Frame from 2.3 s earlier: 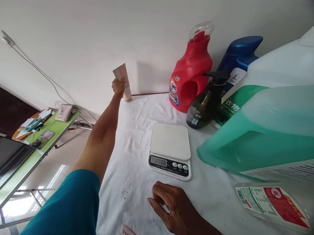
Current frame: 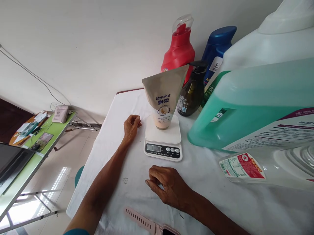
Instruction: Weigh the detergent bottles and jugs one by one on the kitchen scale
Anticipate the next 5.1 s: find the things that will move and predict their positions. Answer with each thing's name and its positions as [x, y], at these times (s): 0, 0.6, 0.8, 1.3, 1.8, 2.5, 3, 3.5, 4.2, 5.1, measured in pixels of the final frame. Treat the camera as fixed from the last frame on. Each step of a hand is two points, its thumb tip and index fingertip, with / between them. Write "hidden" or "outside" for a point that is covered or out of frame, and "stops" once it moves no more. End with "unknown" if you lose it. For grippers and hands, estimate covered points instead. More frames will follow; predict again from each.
beige Rejoice tube: [164, 98] [164, 98] [164, 98] [161, 97] [186, 120] [232, 158] [245, 160] stops
red detergent bottle: [178, 55] [178, 55] [178, 55] [178, 55] [178, 55] [178, 55] [178, 55] [163, 64] [146, 73] [161, 95]
left hand: [140, 117]/[140, 119] [141, 117]/[140, 119] [141, 115]/[140, 118] [175, 112]/[168, 107] [213, 149]/[203, 139] [251, 188]/[236, 161] [179, 76]/[183, 81] unknown
right hand: [149, 180]/[157, 185] [149, 179]/[157, 185] [150, 179]/[157, 185] [149, 181]/[158, 185] [147, 181]/[156, 185] [149, 180]/[146, 178] [150, 180]/[157, 185] stops

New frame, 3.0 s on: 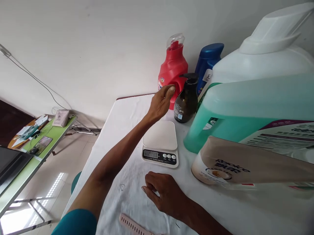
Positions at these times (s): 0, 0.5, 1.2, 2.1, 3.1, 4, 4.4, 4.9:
red detergent bottle: [172, 70] [159, 76] [142, 83] [155, 104] stops

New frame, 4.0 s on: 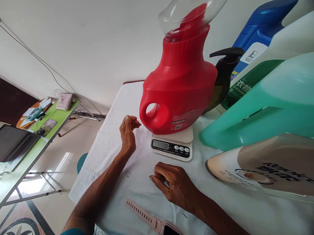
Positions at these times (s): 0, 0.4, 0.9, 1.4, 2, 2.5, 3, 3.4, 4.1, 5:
red detergent bottle: [179, 84] [179, 84] [179, 84] [179, 86] [150, 59] [126, 63] stops
dark pump bottle: [221, 82] [221, 82] [221, 82] [221, 82] [221, 82] [221, 82] [221, 82] [221, 82] [221, 82] [184, 79]
left hand: [127, 117]/[137, 121] [137, 118]/[139, 129] [132, 116]/[138, 124] [154, 95]/[152, 105] [134, 56]/[127, 84] [105, 56]/[116, 73] [113, 58]/[115, 72] [132, 79]/[120, 84] [182, 76]/[164, 64] [201, 91]/[186, 73]

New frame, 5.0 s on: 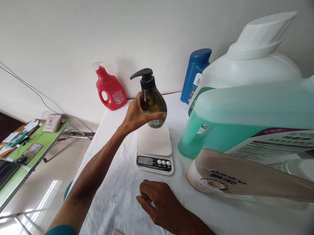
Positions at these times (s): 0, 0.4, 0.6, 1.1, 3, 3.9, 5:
dark pump bottle: [153, 103] [154, 119] [154, 120] [152, 123] [155, 120] [143, 109] [133, 84]
left hand: [164, 113]/[152, 99] [165, 133]/[150, 117] [166, 134]/[150, 119] [157, 131]/[147, 116] [132, 123]/[135, 131] [155, 118]/[138, 110] [140, 95]/[130, 88]
right hand: [141, 197]/[148, 202] [140, 196]/[148, 204] [140, 195]/[148, 204] [140, 195]/[148, 204] [139, 203]/[150, 214] [136, 190]/[151, 198] [139, 194]/[150, 199]

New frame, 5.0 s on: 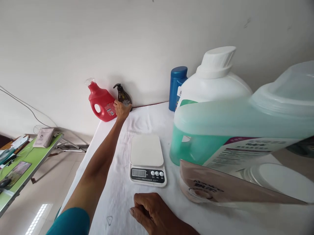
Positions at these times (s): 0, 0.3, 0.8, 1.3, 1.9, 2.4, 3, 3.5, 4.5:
dark pump bottle: [124, 97] [112, 97] stops
translucent jug of green liquid: [238, 131] [238, 131] [242, 129] [221, 114] [141, 120] [139, 125] [139, 123] [145, 120] [145, 120]
left hand: [132, 106]/[121, 101] [179, 127]/[173, 121] [233, 128]/[208, 127] [197, 106]/[177, 115] [116, 111]/[110, 127] [114, 116]/[111, 128] [94, 124]/[114, 125] [108, 146]/[119, 138] [113, 152]/[122, 148]

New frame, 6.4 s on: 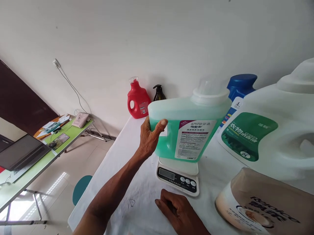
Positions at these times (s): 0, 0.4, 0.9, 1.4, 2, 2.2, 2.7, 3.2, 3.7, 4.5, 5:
beige Rejoice tube: [267, 206] [267, 206] [267, 206] [267, 206] [267, 206] [267, 206] [263, 190] [178, 124] [172, 127] [175, 125] [175, 125]
translucent jug of green liquid: [187, 126] [172, 120] [142, 106] [143, 105] stops
left hand: [168, 119]/[163, 125] [159, 106]/[151, 120] [133, 95]/[129, 109] unknown

